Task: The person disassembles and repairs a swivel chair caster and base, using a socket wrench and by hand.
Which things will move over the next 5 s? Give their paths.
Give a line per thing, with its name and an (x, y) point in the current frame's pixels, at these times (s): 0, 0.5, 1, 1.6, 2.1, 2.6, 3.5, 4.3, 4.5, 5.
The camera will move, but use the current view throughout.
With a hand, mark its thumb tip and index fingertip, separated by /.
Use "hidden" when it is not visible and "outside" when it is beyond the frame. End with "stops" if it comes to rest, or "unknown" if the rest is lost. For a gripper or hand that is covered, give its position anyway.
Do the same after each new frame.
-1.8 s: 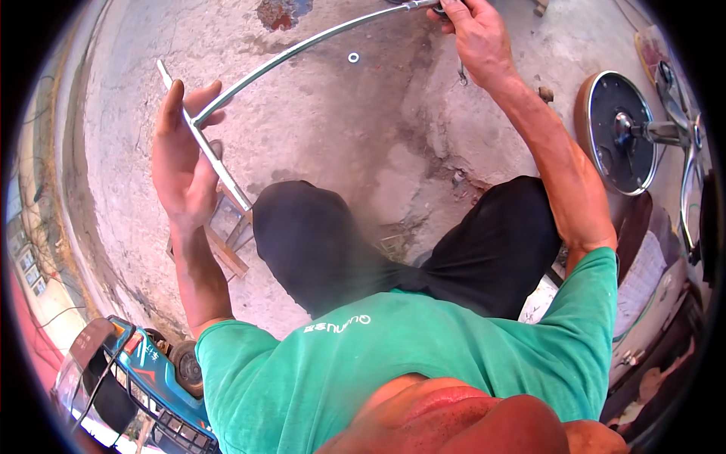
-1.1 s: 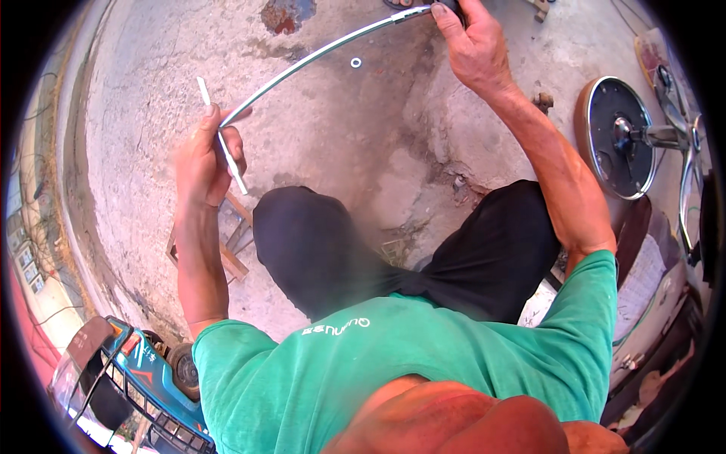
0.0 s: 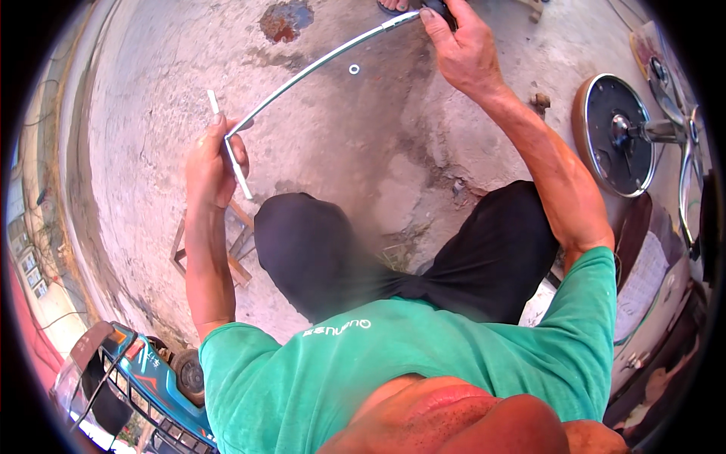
left hand: (216, 117)/(245, 120) (217, 141)/(223, 113) (211, 117)/(233, 111) (203, 131)/(213, 115) (210, 152)/(196, 115) (206, 121)/(229, 123) (213, 122)/(238, 127) (221, 121)/(241, 115) (212, 129)/(217, 108) (218, 118)/(241, 130)

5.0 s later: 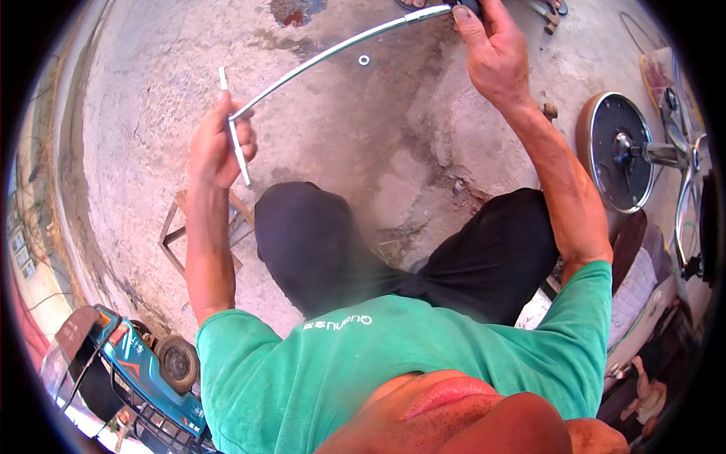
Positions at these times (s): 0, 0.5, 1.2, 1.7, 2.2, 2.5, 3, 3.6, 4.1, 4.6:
T-handle socket wrench: (330, 52) (306, 38) (404, 46) stops
black caster wheel: (467, 6) outside (457, 32) (406, 78) (394, 81) (394, 77) (403, 83) (391, 90) stops
small silver spanner: hidden hidden (480, 93) (451, 132) (462, 130) (461, 129) (460, 97) (459, 97) stops
left hand: (221, 95)/(245, 110) (210, 138)/(212, 100) (317, 91)/(321, 98) (411, 101)/(404, 53) (396, 108)/(392, 51) (395, 106)/(390, 47) (403, 109)/(403, 54) (389, 113)/(391, 67) (382, 108)/(394, 68) (380, 107)/(394, 70)
right hand: (463, 6)/outside (437, 2)/outside (472, 29)/(445, 26) (430, 89)/(405, 62) (429, 86)/(417, 69) (423, 87)/(421, 77) (423, 95)/(424, 86) (421, 102)/(418, 83) (417, 103)/(417, 86) (414, 100)/(414, 87)

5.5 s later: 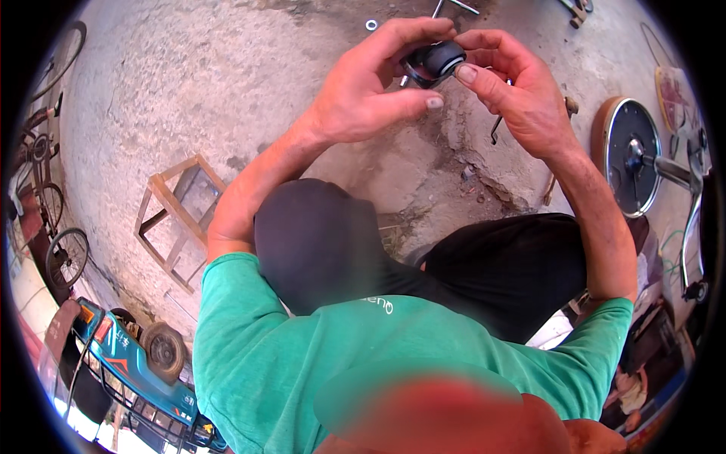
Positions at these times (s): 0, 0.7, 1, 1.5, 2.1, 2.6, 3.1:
black caster wheel: (433, 62) (438, 49) (443, 59) (428, 26) outside (449, 1) (507, 14)
small silver spanner: (500, 116) (489, 99) (482, 113) (487, 92) (472, 44) (517, 124) (530, 157)
left hand: (434, 98)/(444, 29) (420, 81)/(426, 24) (428, 91)/(438, 35) (404, 45)/(418, 8) outside (443, 8)/(450, 9) (502, 22)/(517, 18)
right hand: (462, 66)/(456, 47) (463, 56)/(469, 11) (469, 68)/(460, 27) (459, 36)/(434, 23) outside (526, 46)/(502, 56) (539, 108)/(525, 109)

